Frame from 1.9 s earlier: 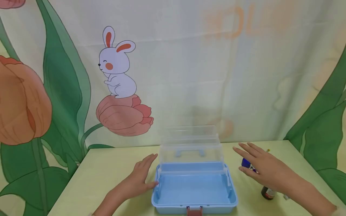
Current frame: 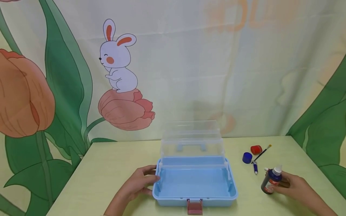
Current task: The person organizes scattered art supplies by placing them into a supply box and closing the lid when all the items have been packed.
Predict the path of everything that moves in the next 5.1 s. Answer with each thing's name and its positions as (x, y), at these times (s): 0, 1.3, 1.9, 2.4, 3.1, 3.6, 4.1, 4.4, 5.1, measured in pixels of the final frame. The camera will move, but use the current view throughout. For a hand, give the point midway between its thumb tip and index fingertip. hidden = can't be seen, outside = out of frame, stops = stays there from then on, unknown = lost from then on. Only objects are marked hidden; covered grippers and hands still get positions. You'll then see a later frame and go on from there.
dark blue paint bottle with white nozzle: (271, 181) (248, 162) (232, 164) (226, 164) (219, 167) (213, 168) (206, 173) (203, 174) (209, 185)
right hand: (255, 171) (234, 155) (218, 155) (213, 155) (208, 162) (203, 164) (198, 168) stops

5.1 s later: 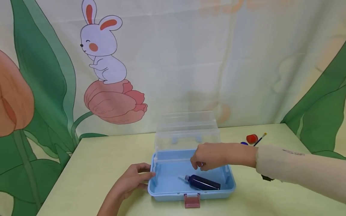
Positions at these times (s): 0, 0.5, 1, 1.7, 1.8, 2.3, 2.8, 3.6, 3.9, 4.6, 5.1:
right hand: (192, 163) (199, 153) (223, 137) (235, 129) (236, 129) (237, 131) (236, 132) (235, 132) (233, 133) (233, 135) (233, 129)

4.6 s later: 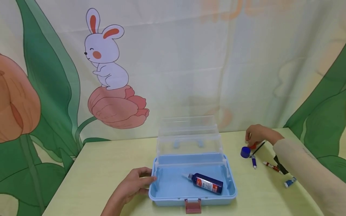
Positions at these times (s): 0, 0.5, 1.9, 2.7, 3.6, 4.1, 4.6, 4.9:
small red paint pot: (252, 145) (251, 138) (230, 116) (220, 107) (207, 110) (208, 114) (207, 117) (207, 117)
right hand: (235, 139) (235, 134) (218, 114) (208, 106) (197, 109) (197, 113) stops

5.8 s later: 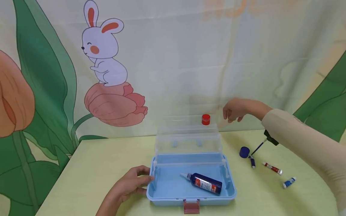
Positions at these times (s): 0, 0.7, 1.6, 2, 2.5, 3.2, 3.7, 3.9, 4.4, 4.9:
small blue paint pot: (244, 152) (244, 152) (244, 151) (243, 151) (243, 150) (241, 144) (240, 138) (240, 136) (239, 130) (235, 125)
right hand: (217, 119) (230, 142) (229, 147) (229, 147) (229, 146) (228, 140) (227, 135) (227, 133) (226, 128) (222, 123)

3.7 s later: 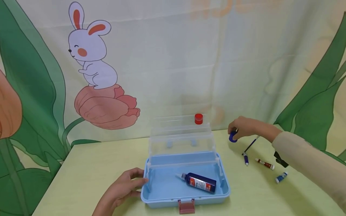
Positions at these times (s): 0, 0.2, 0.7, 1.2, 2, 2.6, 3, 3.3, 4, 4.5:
small blue paint pot: (233, 136) (233, 135) (232, 129) (227, 123) (213, 114) (205, 110) (198, 109) (191, 111) (185, 114) (187, 114)
right hand: (220, 134) (220, 132) (219, 127) (215, 122) (203, 114) (195, 111) (189, 110) (184, 112) (180, 115) (181, 115)

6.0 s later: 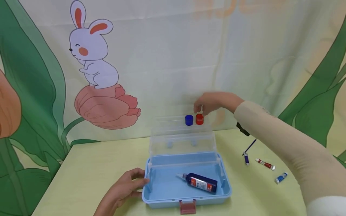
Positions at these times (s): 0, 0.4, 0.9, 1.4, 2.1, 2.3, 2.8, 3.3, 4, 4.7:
red paint tube with white cap: (265, 164) (265, 164) (265, 164) (265, 164) (267, 165) (267, 164) (264, 161) (256, 155) (248, 148) (239, 144)
right hand: (193, 114) (220, 127) (239, 146) (246, 156) (247, 157) (247, 156) (244, 153) (238, 148) (231, 142) (223, 139)

